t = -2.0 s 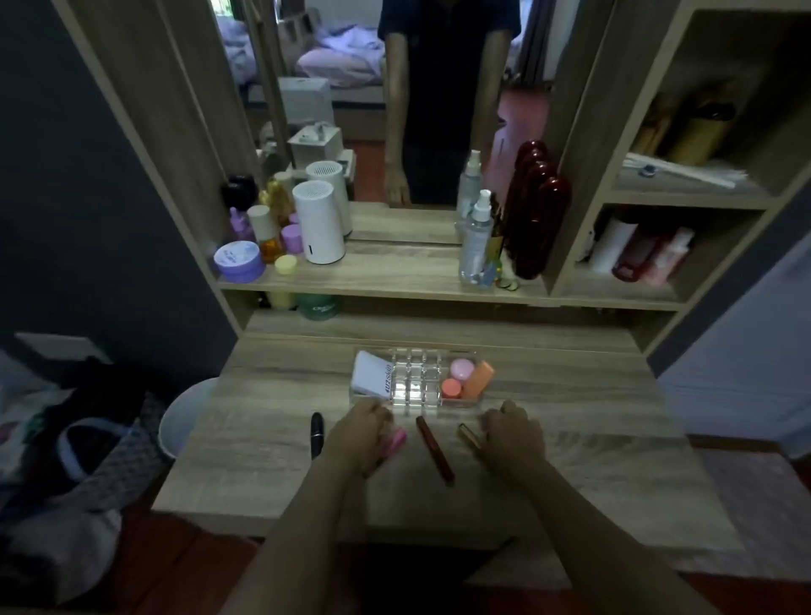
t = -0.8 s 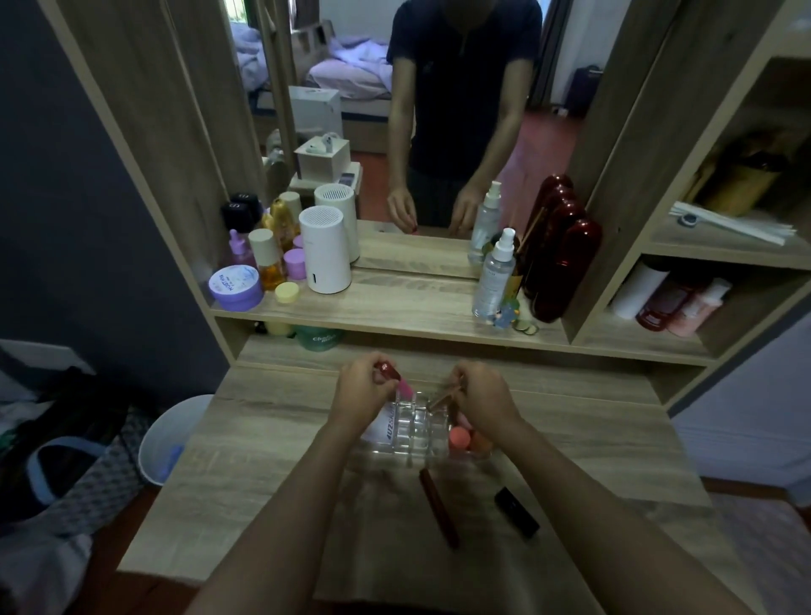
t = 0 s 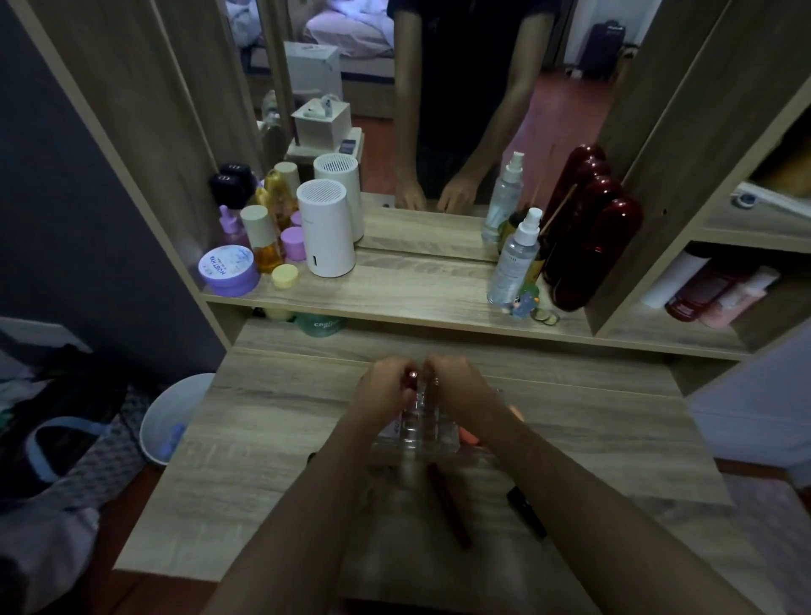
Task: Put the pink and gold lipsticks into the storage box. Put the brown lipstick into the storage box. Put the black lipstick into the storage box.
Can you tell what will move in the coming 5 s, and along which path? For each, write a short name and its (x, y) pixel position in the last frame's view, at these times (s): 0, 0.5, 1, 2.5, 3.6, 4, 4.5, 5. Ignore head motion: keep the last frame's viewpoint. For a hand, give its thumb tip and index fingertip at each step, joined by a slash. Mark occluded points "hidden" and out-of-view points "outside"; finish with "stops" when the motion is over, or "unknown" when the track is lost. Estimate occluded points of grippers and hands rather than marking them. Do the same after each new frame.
long brown lipstick: (449, 505) (449, 505) (443, 488) (457, 387) stops
rounded black lipstick: (312, 459) (312, 459) (312, 459) (318, 480) (346, 475) (357, 474) (385, 418) (411, 396)
square black lipstick: (526, 512) (526, 512) (526, 512) (526, 512) (533, 511) (512, 500) (463, 421) (444, 402)
left hand: (409, 391)/(419, 377) (403, 380)/(398, 361) (321, 440)/(324, 422) (331, 468)/(318, 455) (359, 466)/(351, 453) (367, 464)/(353, 456) (387, 413)/(379, 393) (411, 401)/(409, 384)
right hand: (423, 383)/(424, 376) (457, 413)/(442, 409) (451, 517)/(437, 498) (459, 384)/(463, 381) (529, 526)/(541, 518) (520, 499)/(517, 490) (472, 418)/(468, 404) (453, 404)/(447, 388)

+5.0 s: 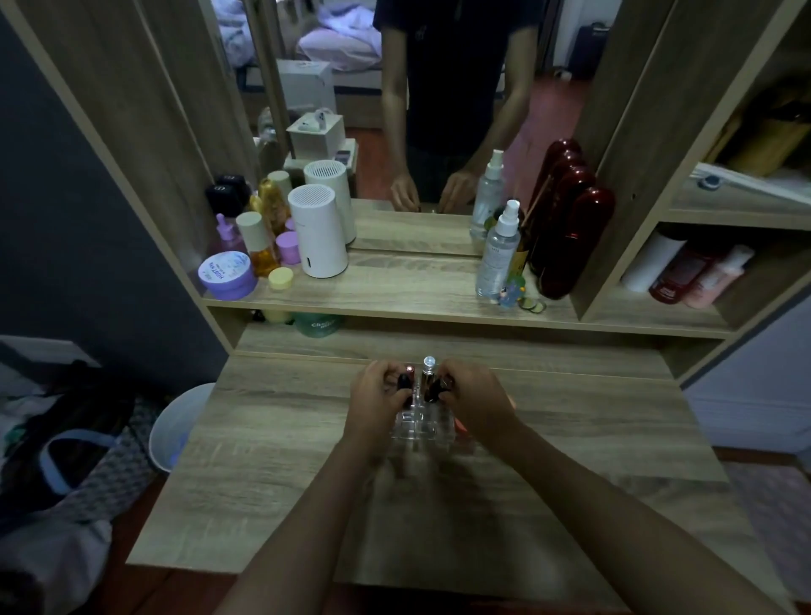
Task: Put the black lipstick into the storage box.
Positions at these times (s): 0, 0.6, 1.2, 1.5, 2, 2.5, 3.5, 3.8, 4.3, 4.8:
square black lipstick: (436, 389) (426, 393) (425, 405) stops
left hand: (406, 392)/(403, 376) (408, 402)/(407, 387) (406, 405)/(404, 390) (406, 391)/(401, 383) (428, 372)/(431, 355) (427, 372)/(433, 359) (405, 369)/(413, 357) (403, 380)/(409, 368) (409, 374)/(412, 366) (407, 375)/(409, 357)
right hand: (445, 392)/(440, 377) (432, 391)/(422, 383) (428, 397)/(417, 391) (436, 388)/(426, 384) (450, 370)/(445, 363) (454, 364)/(447, 359) (450, 358)/(449, 352) (438, 380)/(436, 387) (437, 391)/(430, 392) (435, 389)/(430, 389)

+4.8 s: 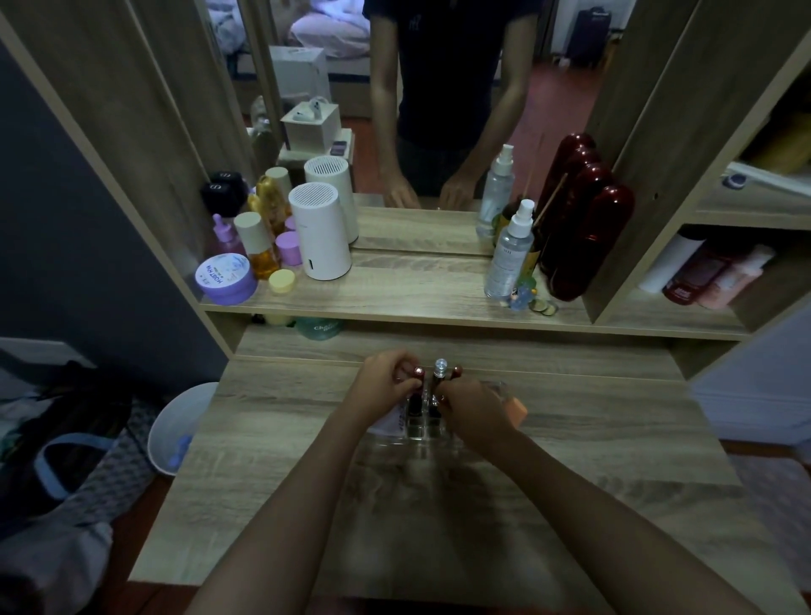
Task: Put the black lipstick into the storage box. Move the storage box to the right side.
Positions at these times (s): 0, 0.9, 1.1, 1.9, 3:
pink lipstick: (418, 377) (418, 377) (418, 377) (474, 382) (638, 392)
gold lipstick: (440, 373) (440, 373) (440, 373) (497, 378) (664, 390)
long brown lipstick: (456, 374) (456, 374) (456, 374) (517, 386) (695, 396)
rounded black lipstick: (414, 406) (414, 406) (414, 406) (479, 408) (660, 417)
square black lipstick: (435, 411) (435, 411) (435, 411) (496, 409) (666, 421)
clear plastic storage box: (431, 416) (435, 416) (435, 415) (490, 417) (654, 425)
left hand: (415, 381)/(417, 362) (353, 428)/(362, 430) (353, 435)/(357, 428) (414, 431)/(415, 424) (563, 437)/(571, 436)
right hand: (445, 395)/(438, 395) (518, 447)/(511, 459) (511, 445)/(505, 457) (564, 449)/(555, 453) (737, 472)/(731, 467)

